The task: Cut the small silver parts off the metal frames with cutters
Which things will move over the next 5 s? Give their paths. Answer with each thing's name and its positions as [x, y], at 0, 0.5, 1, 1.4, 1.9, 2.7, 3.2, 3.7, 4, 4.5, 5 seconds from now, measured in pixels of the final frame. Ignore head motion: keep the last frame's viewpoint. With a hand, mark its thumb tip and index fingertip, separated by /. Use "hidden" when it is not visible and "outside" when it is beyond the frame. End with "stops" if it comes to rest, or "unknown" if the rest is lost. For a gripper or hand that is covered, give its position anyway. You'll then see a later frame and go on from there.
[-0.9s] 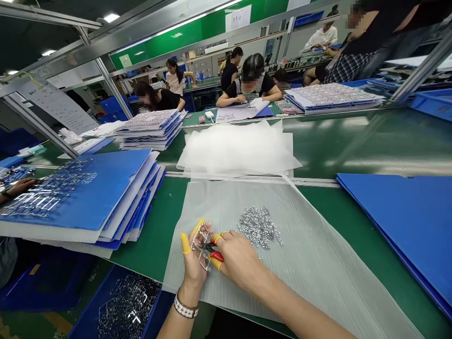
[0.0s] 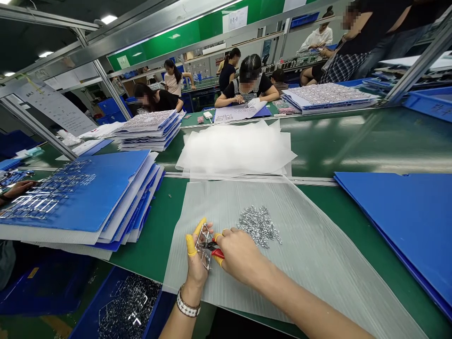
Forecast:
red-handled cutters: [215, 250] [221, 252] [219, 253] [224, 243] [225, 243] [227, 236] [219, 229] [228, 222] [248, 223] [255, 229] [251, 233]
silver metal frame: [205, 247] [202, 241] [205, 242] [204, 242] [207, 242] [187, 247] [184, 250] stops
small silver part: hidden hidden hidden hidden hidden [209, 244] [209, 244] [209, 244] [214, 248] [213, 234] [231, 235]
left hand: [187, 233]/[205, 223] [181, 226]/[204, 218] [183, 227]/[204, 218] [181, 227]/[205, 219] [185, 229]/[207, 218] [161, 230]/[185, 221] [172, 229]/[171, 223] [207, 245]/[207, 244] [207, 246]/[211, 247] [212, 236]/[212, 235] [229, 236]/[230, 231]
right hand: [218, 251]/[221, 247] [224, 255]/[227, 248] [226, 255]/[226, 251] [227, 245]/[230, 239] [228, 245]/[231, 238] [230, 240]/[227, 236] [223, 230]/[218, 227] [226, 227]/[222, 223] [236, 225]/[237, 220] [241, 230]/[242, 224] [236, 234]/[237, 227]

